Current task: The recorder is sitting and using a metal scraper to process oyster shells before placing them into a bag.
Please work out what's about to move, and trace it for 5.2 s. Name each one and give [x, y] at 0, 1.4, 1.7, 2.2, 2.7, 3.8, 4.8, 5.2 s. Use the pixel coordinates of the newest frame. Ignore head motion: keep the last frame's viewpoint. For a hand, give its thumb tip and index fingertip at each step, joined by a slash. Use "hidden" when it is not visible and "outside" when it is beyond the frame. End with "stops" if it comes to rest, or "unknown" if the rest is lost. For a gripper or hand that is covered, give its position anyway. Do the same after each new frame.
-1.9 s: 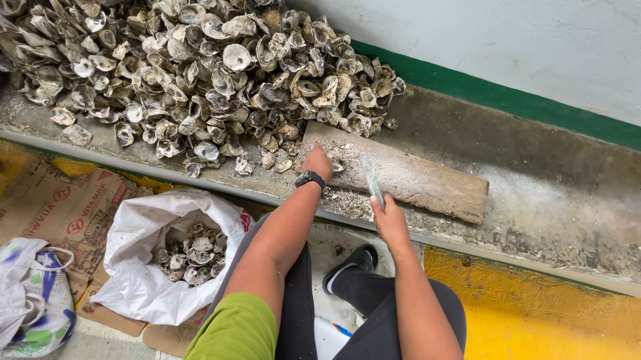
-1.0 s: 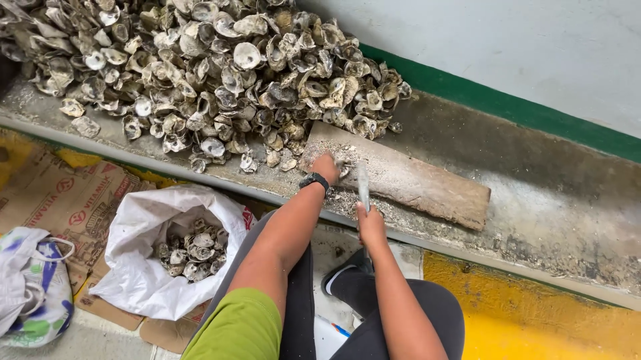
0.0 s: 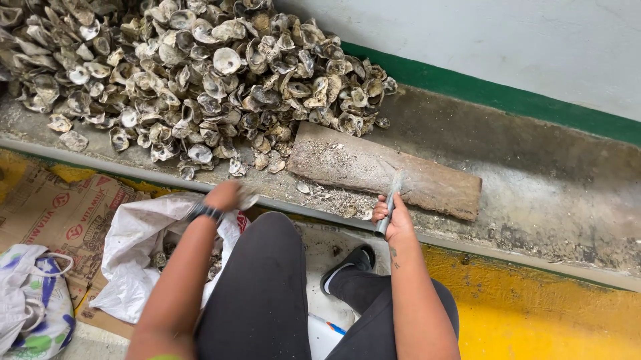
metal scraper with spike: [390, 202] [388, 195] [391, 187] [383, 173] [365, 180] [397, 175] [406, 174] [390, 158]
large oyster shell: hidden [319, 125] [330, 163] [339, 153] [340, 154] [339, 151] [334, 149] [331, 153]
left hand: [241, 196]/[240, 197] [314, 138]/[315, 136] [315, 165]/[318, 161] [338, 157]/[330, 152] [336, 158]/[329, 156] [337, 153]/[330, 149] [334, 161]/[333, 154] [331, 165]/[332, 164]
right hand: [397, 190]/[381, 198] [393, 184]/[379, 191] [388, 186]/[380, 194] [379, 191]/[380, 199] [365, 194]/[375, 197] [384, 196]/[389, 181] [393, 194]/[391, 190] [380, 179]/[377, 182]

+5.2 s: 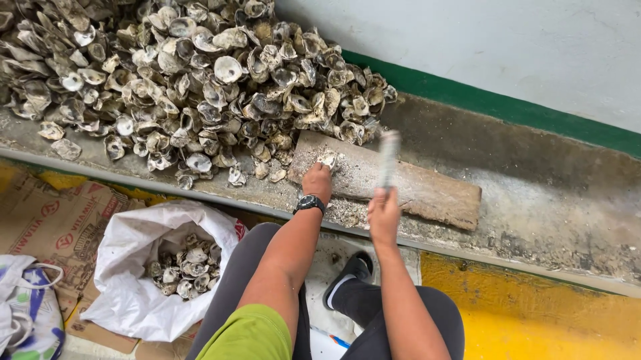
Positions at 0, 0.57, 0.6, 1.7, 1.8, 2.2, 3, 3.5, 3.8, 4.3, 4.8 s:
metal scraper with spike: [387, 168] [396, 181] [357, 185] [386, 181] [357, 184] [360, 188] [369, 201] [375, 181] [393, 181] [383, 162] [412, 183]
large oyster shell: [327, 160] [327, 159] [326, 158] [331, 156] [332, 158] [335, 159] [337, 160] [339, 161] [344, 158] [341, 164] [339, 165]
left hand: [326, 173]/[327, 171] [325, 170]/[326, 169] [325, 169]/[326, 169] [329, 162]/[320, 158] [327, 163]/[320, 160] [331, 161]/[327, 161] [330, 166]/[330, 164] [329, 167]/[332, 165] [339, 162]/[334, 156] [341, 165]/[331, 164] [340, 167]/[332, 168]
right hand: [377, 189]/[373, 191] [370, 202]/[367, 204] [355, 201]/[356, 207] [376, 201]/[371, 202] [354, 198]/[365, 203] [357, 202]/[366, 209] [367, 204]/[363, 216] [366, 198]/[371, 206] [390, 196]/[382, 188] [368, 197]/[378, 189] [385, 196]/[398, 190]

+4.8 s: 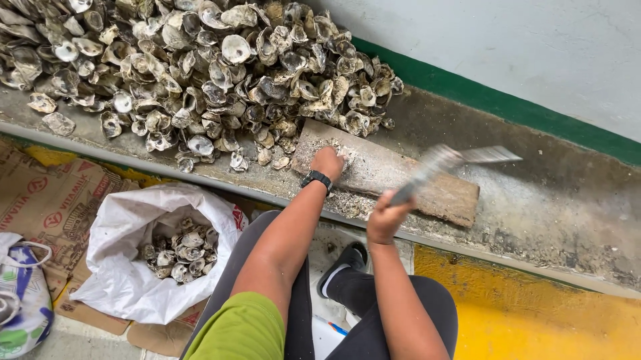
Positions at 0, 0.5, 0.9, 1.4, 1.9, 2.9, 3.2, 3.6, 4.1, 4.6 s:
metal scraper with spike: [421, 177] [414, 158] [412, 172] [386, 181] [357, 177] [374, 194] [403, 175] [401, 176] [412, 184] [417, 187]
large oyster shell: [344, 155] [333, 148] [335, 153] [341, 154] [333, 151] [334, 158] [333, 159] [311, 144] hidden hidden
left hand: [344, 157]/[336, 158] [334, 150]/[326, 152] [323, 148]/[313, 139] [329, 152]/[327, 149] [317, 146]/[317, 144] [326, 153]/[323, 147] [322, 154]/[324, 148] [298, 141]/[303, 135] [206, 212]/[191, 206] [343, 169]/[358, 156]
right hand: [392, 189]/[405, 183] [394, 187]/[401, 180] [393, 187]/[398, 182] [380, 197]/[383, 198] [362, 195]/[368, 196] [374, 195]/[367, 204] [398, 185]/[395, 193] [395, 188]/[393, 193] [411, 185]/[399, 188] [417, 186]/[405, 190]

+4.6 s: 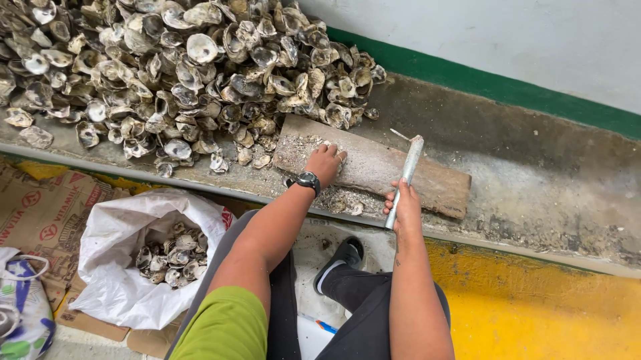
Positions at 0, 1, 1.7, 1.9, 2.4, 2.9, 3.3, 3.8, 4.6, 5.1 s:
metal scraper with spike: [405, 180] [396, 177] [391, 176] [371, 171] [353, 166] [336, 177] [382, 184] [386, 181] [382, 178] [364, 175]
pale oyster shell piece: [340, 157] [322, 152] [310, 155] [307, 144] [300, 146] [303, 150] [255, 158] hidden hidden hidden
gray oyster shell: hidden hidden hidden hidden hidden hidden hidden hidden [269, 116] [311, 147]
left hand: [331, 166]/[345, 152] [312, 153]/[313, 123] [305, 148]/[302, 142] [303, 143]/[301, 136] [296, 143]/[289, 144] [299, 148]/[291, 147] [254, 150]/[250, 156] [211, 188]/[206, 181] [266, 116]/[260, 106] [313, 149]/[309, 143]
right hand: [405, 179]/[393, 184] [392, 176]/[385, 181] [385, 178]/[381, 183] [367, 181]/[366, 184] [350, 185]/[354, 188] [338, 196]/[347, 199] [385, 182]/[369, 195] [390, 178]/[375, 188] [386, 175]/[373, 186] [364, 190]/[367, 198]

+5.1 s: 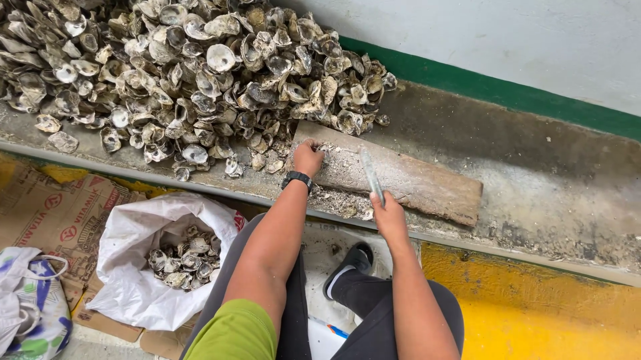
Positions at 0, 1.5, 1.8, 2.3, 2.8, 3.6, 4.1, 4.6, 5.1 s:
metal scraper with spike: [373, 178] [357, 185] [355, 185] [365, 182] [396, 179] [364, 179] [405, 190] [394, 202] [395, 202]
gray oyster shell: [320, 150] [333, 159] [333, 159] [330, 149] [336, 138] [336, 158] [338, 154] hidden hidden
left hand: [322, 152]/[318, 147] [324, 157]/[319, 152] [321, 156]/[320, 151] [321, 147]/[318, 146] [333, 144]/[327, 137] [325, 159]/[329, 153] [329, 156]/[331, 148] [203, 249]/[197, 244] [256, 169]/[254, 157]
right hand: [373, 192]/[376, 201] [356, 202]/[368, 206] [354, 200]/[355, 212] [365, 201]/[376, 191] [392, 187]/[384, 189] [365, 195]/[370, 196] [409, 187]/[393, 195] [398, 189]/[385, 198] [398, 188]/[385, 197]

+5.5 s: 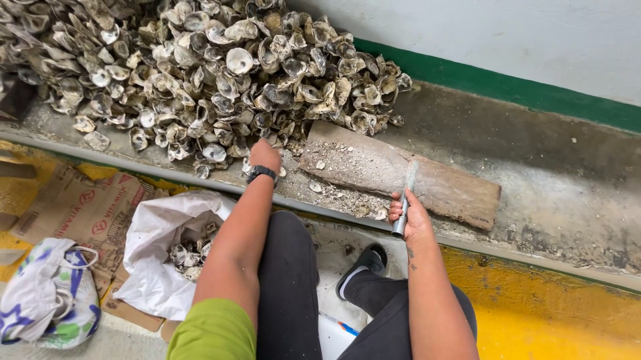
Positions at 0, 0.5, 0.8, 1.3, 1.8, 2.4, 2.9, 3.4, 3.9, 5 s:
metal scraper with spike: [406, 198] [395, 184] [379, 182] [389, 173] [375, 182] [367, 182] [379, 202] [413, 197] [406, 201] [402, 194]
small tan oyster shell: [272, 150] [345, 154] [340, 155] [345, 156] [347, 156] [346, 156] [341, 156] [342, 145] hidden hidden
left hand: [270, 152]/[267, 145] [348, 149]/[349, 147] [336, 155]/[336, 153] [339, 159]/[337, 156] [339, 157]/[338, 156] [341, 161]/[339, 158] [343, 158]/[339, 157] [337, 143]/[335, 140] [220, 211]/[211, 202] [335, 138]/[339, 132]
right hand: [407, 188]/[395, 196] [391, 190]/[388, 199] [383, 197]/[385, 199] [380, 197]/[384, 199] [373, 198]/[380, 206] [370, 197]/[381, 203] [377, 196]/[373, 208] [413, 191]/[402, 199] [404, 194]/[395, 200] [394, 198]/[395, 194]

